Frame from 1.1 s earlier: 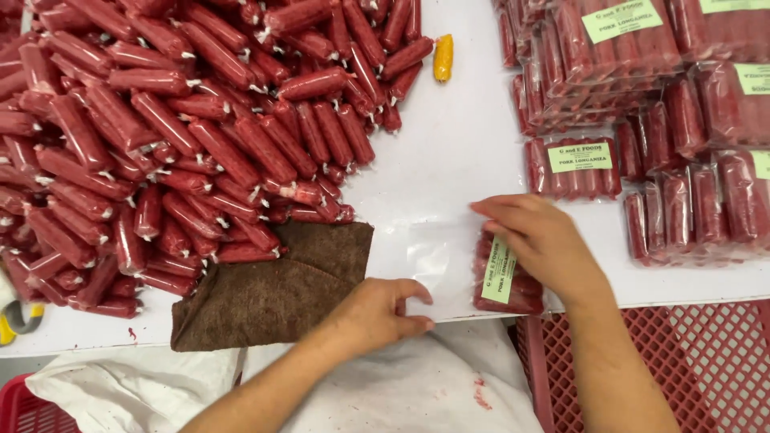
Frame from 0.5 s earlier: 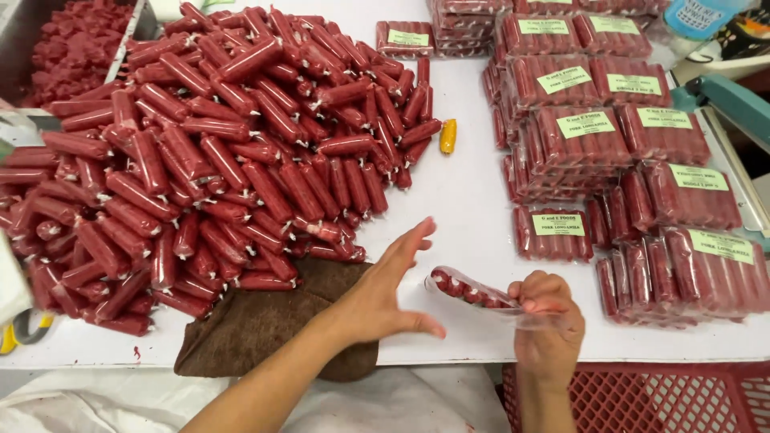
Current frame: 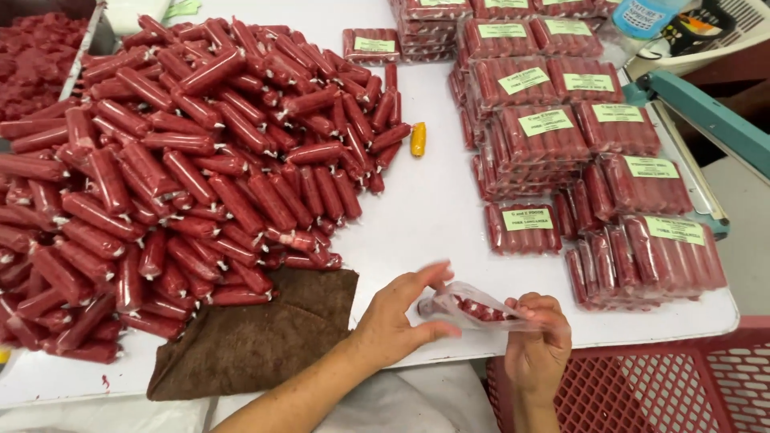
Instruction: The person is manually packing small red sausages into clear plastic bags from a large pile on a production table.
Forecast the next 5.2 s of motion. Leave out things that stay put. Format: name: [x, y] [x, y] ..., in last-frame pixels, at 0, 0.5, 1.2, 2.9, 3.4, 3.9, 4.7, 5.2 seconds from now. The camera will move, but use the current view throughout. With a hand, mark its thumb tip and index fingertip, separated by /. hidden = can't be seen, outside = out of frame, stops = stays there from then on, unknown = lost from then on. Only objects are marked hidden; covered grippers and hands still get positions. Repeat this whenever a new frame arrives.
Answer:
labeled pack of red sausages: [479, 309] [465, 342] [488, 335] [538, 221] stops
empty clear plastic bag: hidden hidden hidden hidden outside outside [520, 279] [448, 295]
left hand: [456, 334]/[446, 266] [428, 345]/[444, 333] [438, 333]/[480, 322] [467, 279]/[446, 282] outside outside [308, 212]/[278, 203] [261, 222]/[266, 182]
right hand: [529, 322]/[530, 320] [517, 371]/[510, 360] [514, 322]/[549, 281] [490, 311]/[524, 262] unknown

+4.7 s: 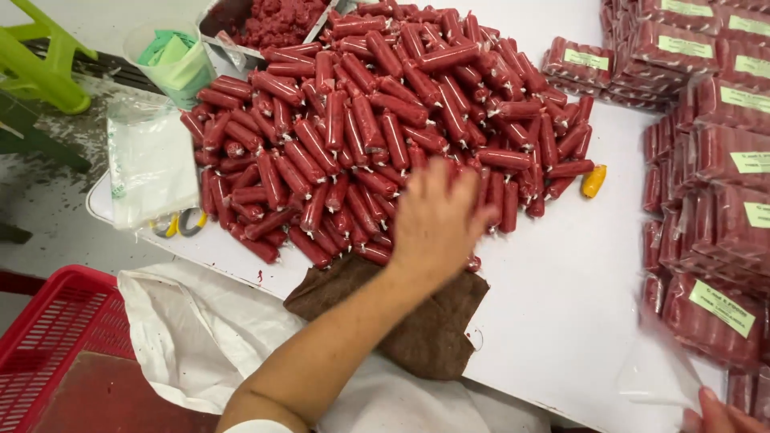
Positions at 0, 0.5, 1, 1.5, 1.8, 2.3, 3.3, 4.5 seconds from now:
empty clear plastic bag: [662, 367] [577, 347] [577, 337] [587, 343] [584, 339] [588, 338] [586, 334] [575, 334]
small bunch of red sausages: hidden hidden [510, 308] [510, 308] [517, 302] [509, 307] [553, 385] [512, 365]
left hand: [496, 212]/[468, 193] [439, 203]/[464, 170] [486, 270]/[496, 245] [440, 254]/[458, 233] [508, 321]/[527, 301] [459, 217]/[479, 202] [524, 411]/[562, 362] [515, 376]/[518, 362]
right hand: [681, 381]/[681, 392] [557, 389]/[564, 376] [544, 396]/[538, 365] [547, 403]/[537, 372] [549, 405]/[542, 373] [546, 401]/[546, 372] [559, 379]/[556, 358] [521, 341]/[525, 336]

